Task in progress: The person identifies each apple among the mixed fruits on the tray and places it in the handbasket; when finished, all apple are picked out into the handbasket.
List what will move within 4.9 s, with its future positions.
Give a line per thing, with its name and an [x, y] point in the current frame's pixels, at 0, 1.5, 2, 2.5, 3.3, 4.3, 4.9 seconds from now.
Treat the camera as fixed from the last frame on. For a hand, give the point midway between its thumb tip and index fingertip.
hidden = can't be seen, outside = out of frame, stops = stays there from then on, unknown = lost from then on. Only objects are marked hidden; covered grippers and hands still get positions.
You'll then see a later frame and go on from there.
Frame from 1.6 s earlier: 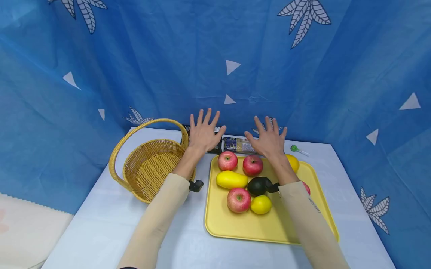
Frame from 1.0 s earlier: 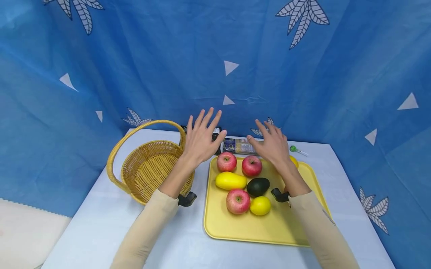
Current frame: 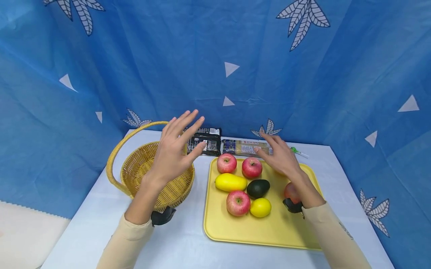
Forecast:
left hand: [202, 132] [123, 143] [117, 146] [113, 150] stops
right hand: [259, 141] [261, 153] [261, 158] [261, 160] [259, 162] [253, 163] [250, 165]

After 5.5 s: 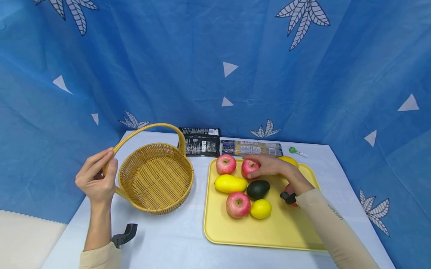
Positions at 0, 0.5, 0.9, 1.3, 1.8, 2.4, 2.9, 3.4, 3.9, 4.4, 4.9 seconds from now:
red apple: [251, 169] [251, 169] [251, 168] [250, 169] [251, 169] [251, 169] [251, 167] [250, 165] [249, 163] [247, 163] [244, 163]

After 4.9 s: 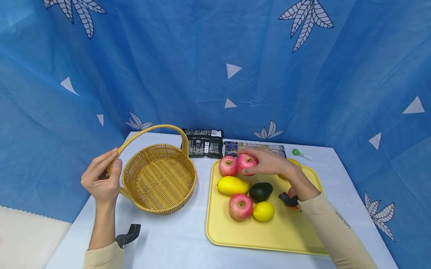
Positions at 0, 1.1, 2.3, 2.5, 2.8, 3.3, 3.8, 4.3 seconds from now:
red apple: [247, 164] [237, 167] [223, 171] [221, 172] [219, 173] [213, 175] [207, 176] [201, 177]
right hand: [239, 164] [230, 168] [216, 173] [213, 174] [211, 175] [206, 177] [199, 179] [193, 180]

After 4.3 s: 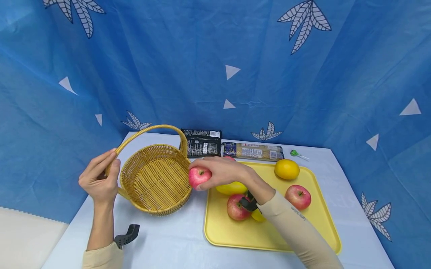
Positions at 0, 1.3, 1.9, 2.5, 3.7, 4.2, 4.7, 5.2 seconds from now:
red apple: [199, 177] [188, 179] [183, 179] [180, 179] [175, 178] [173, 177] [171, 176] [169, 177]
right hand: [191, 180] [180, 181] [175, 181] [172, 181] [167, 181] [165, 179] [163, 179] [161, 179]

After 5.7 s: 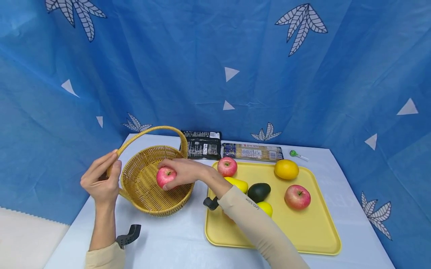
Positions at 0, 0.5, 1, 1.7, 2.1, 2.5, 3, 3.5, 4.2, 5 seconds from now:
red apple: [166, 177] [163, 177] [160, 179] [158, 182] [158, 183] [157, 185] [158, 185] [155, 186] [151, 186] [150, 186]
right hand: [159, 179] [156, 179] [153, 180] [150, 186] [150, 186] [151, 188] [152, 187] [150, 184] stops

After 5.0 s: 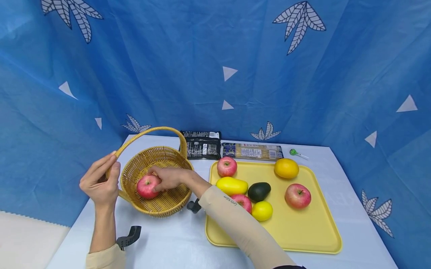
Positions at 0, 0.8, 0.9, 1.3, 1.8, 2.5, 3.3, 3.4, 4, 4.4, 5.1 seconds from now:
right hand: [147, 185] [148, 184] [149, 183] [155, 178] [159, 179] [173, 182] [205, 175] [208, 173] [219, 169] [222, 168] [222, 167]

